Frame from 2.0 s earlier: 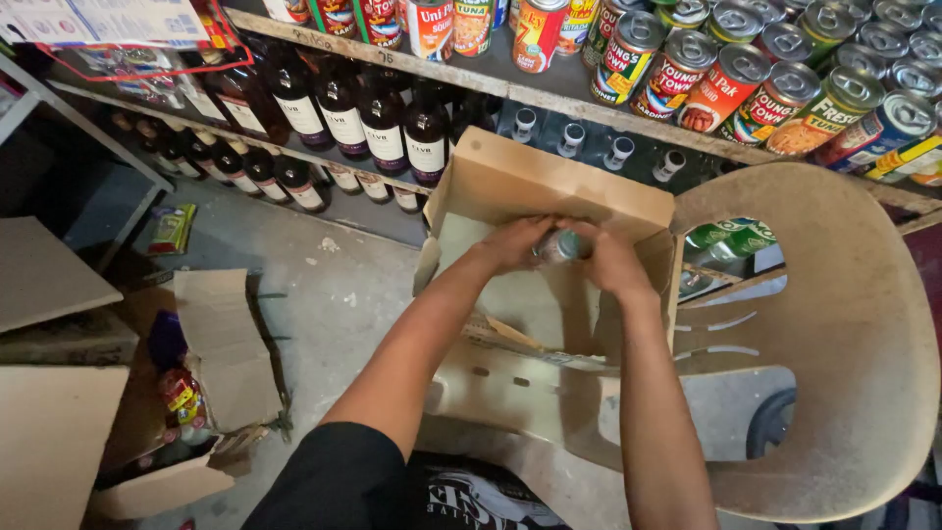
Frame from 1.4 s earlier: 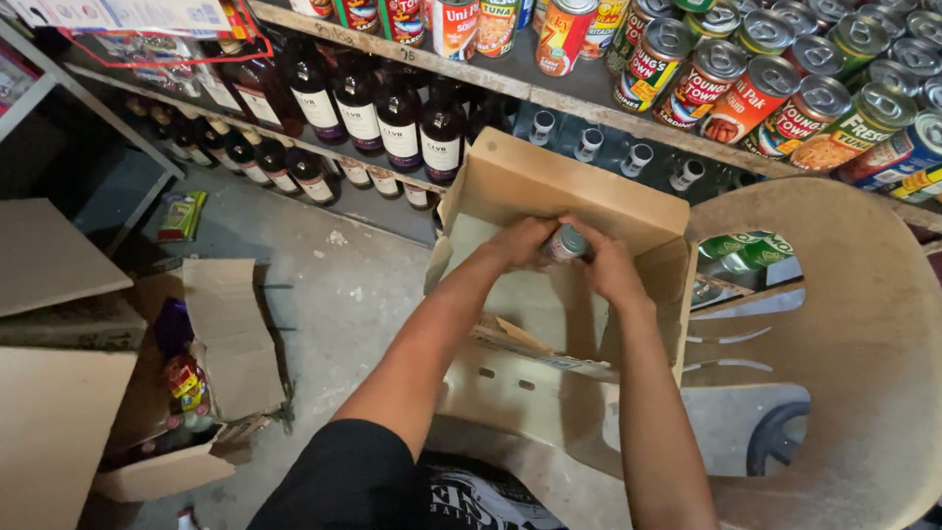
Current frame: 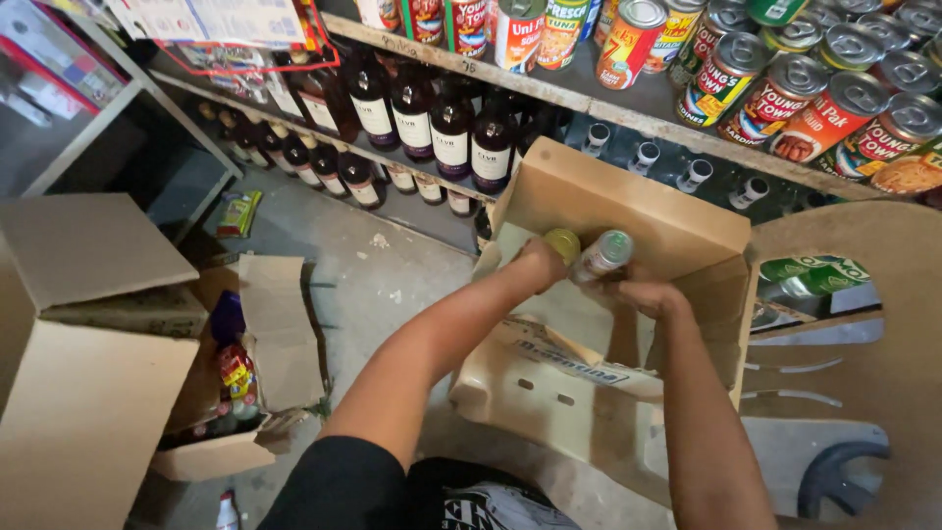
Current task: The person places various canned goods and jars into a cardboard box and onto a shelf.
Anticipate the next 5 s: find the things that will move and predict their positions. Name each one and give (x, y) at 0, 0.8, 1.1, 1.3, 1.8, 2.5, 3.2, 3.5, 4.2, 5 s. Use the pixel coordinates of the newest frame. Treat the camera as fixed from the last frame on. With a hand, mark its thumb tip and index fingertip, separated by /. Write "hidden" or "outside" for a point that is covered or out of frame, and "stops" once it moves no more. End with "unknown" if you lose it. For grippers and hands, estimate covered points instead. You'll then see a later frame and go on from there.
short can with gold lid: (559, 247) (529, 230) stops
green can with yellow lid: (774, 9) (774, 9) (774, 9) (774, 9) (774, 9) (774, 9) (774, 9) (774, 9) outside outside
left hand: (531, 286)/(542, 277) (528, 309)/(550, 276) (515, 315)/(539, 284) (510, 314)/(533, 289) (497, 318)/(519, 297) (512, 326)/(532, 304) (578, 240)/(601, 228) (710, 41)/outside outside (847, 14)/outside
right hand: (600, 293)/(594, 266) (617, 280)/(616, 256) (578, 312)/(575, 286) (557, 319)/(555, 297) (567, 322)/(546, 297) (584, 320)/(574, 300) (648, 230)/(627, 213) (797, 34)/outside outside outside

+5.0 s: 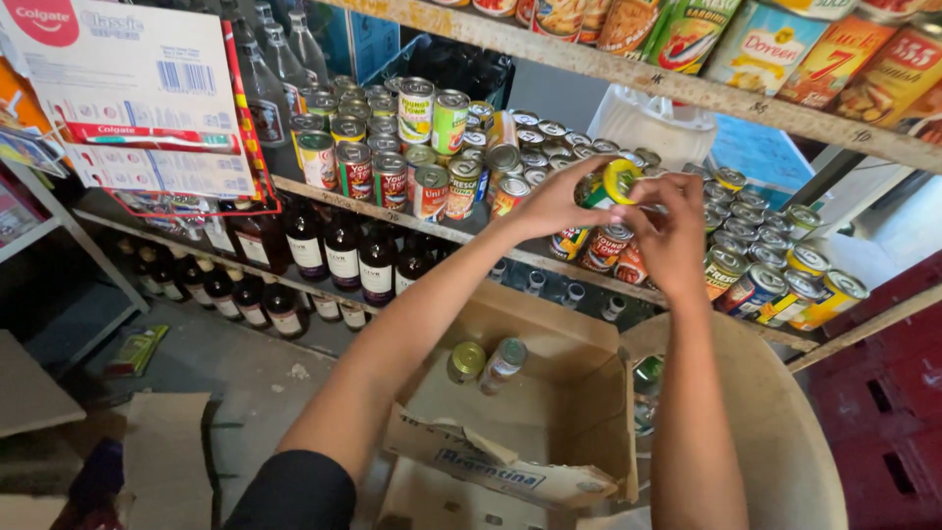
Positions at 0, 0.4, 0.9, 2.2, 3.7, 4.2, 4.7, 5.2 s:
green can with yellow lid: (606, 185) (555, 266) (536, 371) (454, 365) (449, 342) stops
dark green and yellow Young's Town can: (570, 240) (570, 240) (570, 240) (570, 240) (570, 240) (546, 291) (532, 395) (508, 396)
left hand: (618, 221)/(618, 156) (560, 309)/(575, 228) (516, 395)/(530, 357) (446, 462)/(457, 442) (567, 255)/(572, 214) (559, 318)/(554, 257) (533, 421)/(543, 367) (489, 489)/(494, 462)
right hand: (622, 210)/(635, 194) (574, 275)/(583, 247) (536, 389)/(539, 349) (473, 361)/(462, 350) (574, 248)/(577, 243) (562, 321)/(567, 299) (534, 404)/(543, 376) (522, 403)/(522, 374)

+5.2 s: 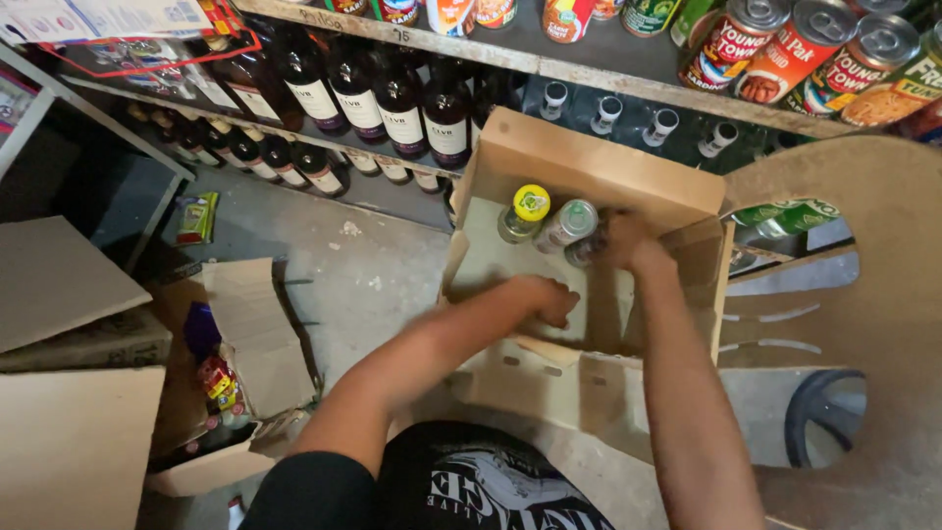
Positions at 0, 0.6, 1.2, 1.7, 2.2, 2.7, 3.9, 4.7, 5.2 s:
pale can with green lid: (570, 225) (570, 225) (564, 225) (542, 206) stops
dark green and yellow Young's Town can: (587, 246) (586, 255) (580, 252) (561, 236) stops
red Young's Town sardine can: (732, 44) (732, 44) (732, 44) (732, 44) (732, 44) (786, 17) (745, 77) (568, 220) (561, 220)
left hand: (561, 335)/(565, 308) (559, 296)/(579, 267) (536, 285)/(560, 255) (520, 275)/(537, 234) (552, 272)/(552, 239) (705, 92)/outside (706, 127)/(728, 7) (552, 227)/(571, 187) (552, 225)/(563, 195)
right hand: (600, 248)/(601, 213) (580, 278)/(587, 243) (578, 275)/(574, 249) (561, 260)/(560, 235) (581, 241)/(576, 218) (798, 43)/outside (724, 133)/(758, 111) (558, 237)/(570, 192) (566, 238)/(577, 196)

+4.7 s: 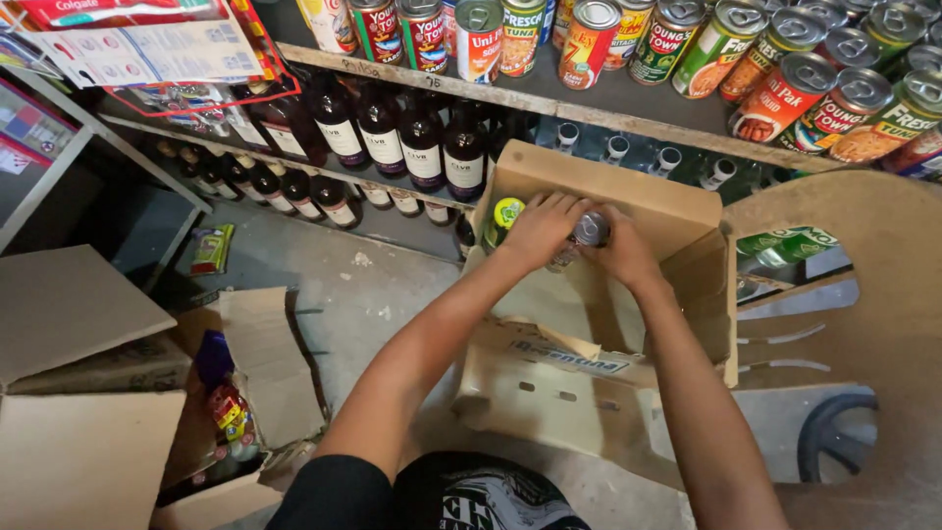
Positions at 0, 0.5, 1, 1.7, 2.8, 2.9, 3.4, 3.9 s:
red Young's Town sardine can: (587, 231) (582, 231) (585, 235) (650, 217) stops
orange-red Uni Pak can: (779, 99) (779, 99) (779, 99) (805, 83) (810, 104) (786, 143) (647, 265) (606, 270)
left hand: (570, 240)/(588, 203) (571, 238)/(581, 210) (575, 247)/(585, 207) (740, 123)/(801, 62) (792, 144)/(804, 63) (764, 177)/(781, 95) (614, 323)/(610, 305) (602, 358)/(606, 337)
right hand: (576, 249)/(586, 208) (583, 249)/(594, 211) (584, 254)/(590, 215) (847, 96)/(859, 41) (812, 141)/(937, 50) (784, 176)/(877, 80) (651, 280)/(658, 244) (618, 287)/(614, 261)

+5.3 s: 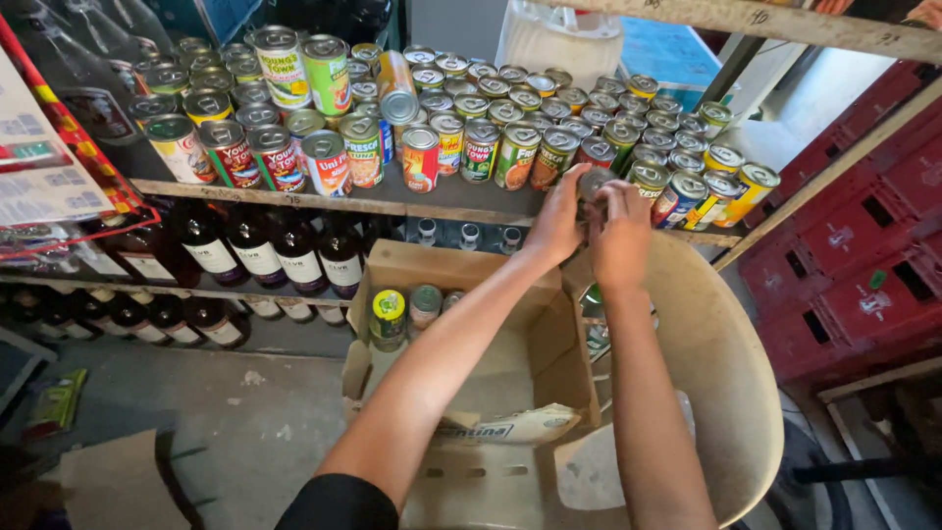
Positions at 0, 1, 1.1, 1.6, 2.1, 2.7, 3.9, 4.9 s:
dark Young's Town sardine can: (595, 191) (513, 309) (506, 313) (486, 318) (484, 316) (454, 320) stops
red and yellow Lucky 7 can: (419, 159) (419, 159) (419, 159) (419, 159) (419, 159) (419, 159) (433, 177) (503, 354)
left hand: (587, 219)/(585, 165) (507, 344)/(506, 295) (487, 379)/(483, 363) (488, 386)/(490, 360) (485, 379)/(476, 366) (483, 356)/(480, 328) (434, 201)/(416, 172) (497, 416)/(510, 360)
right hand: (590, 207)/(598, 194) (512, 319)/(524, 291) (510, 325)/(518, 295) (484, 333)/(501, 305) (486, 331)/(498, 306) (492, 298)/(496, 275) (430, 194)/(450, 150) (502, 359)/(510, 336)

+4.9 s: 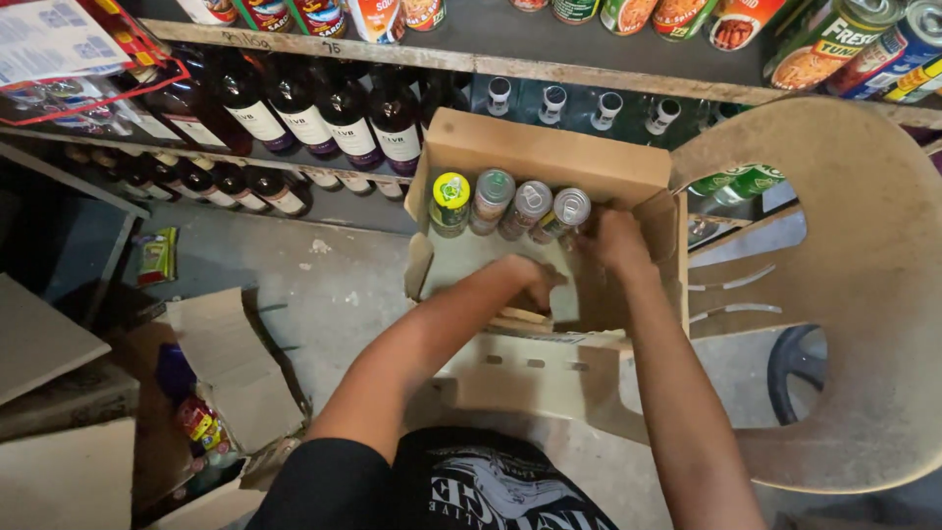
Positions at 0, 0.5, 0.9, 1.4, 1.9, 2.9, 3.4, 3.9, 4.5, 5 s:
orange-red Uni Pak can: (546, 231) (548, 229) hidden hidden hidden hidden hidden (508, 224) stops
dark Young's Town sardine can: (567, 211) (567, 211) (573, 222) (567, 215) (570, 219) (582, 227) (583, 222) (565, 224) hidden hidden
red and yellow Lucky 7 can: (583, 238) (585, 235) hidden hidden hidden hidden hidden (525, 244) stops
left hand: (567, 303)/(589, 245) (552, 283)/(570, 245) (555, 269)/(560, 257) (547, 278)/(580, 251) (557, 272)/(562, 252) (567, 252)/(569, 228) (566, 249)/(571, 210) (512, 148)/(528, 99) outside outside
right hand: (579, 243)/(590, 217) (599, 253)/(589, 241) (560, 243)/(582, 199) (555, 229)/(594, 199) (561, 239)/(585, 192) (590, 241)/(613, 216) (588, 235)/(611, 202) (557, 155)/(569, 109) outside outside

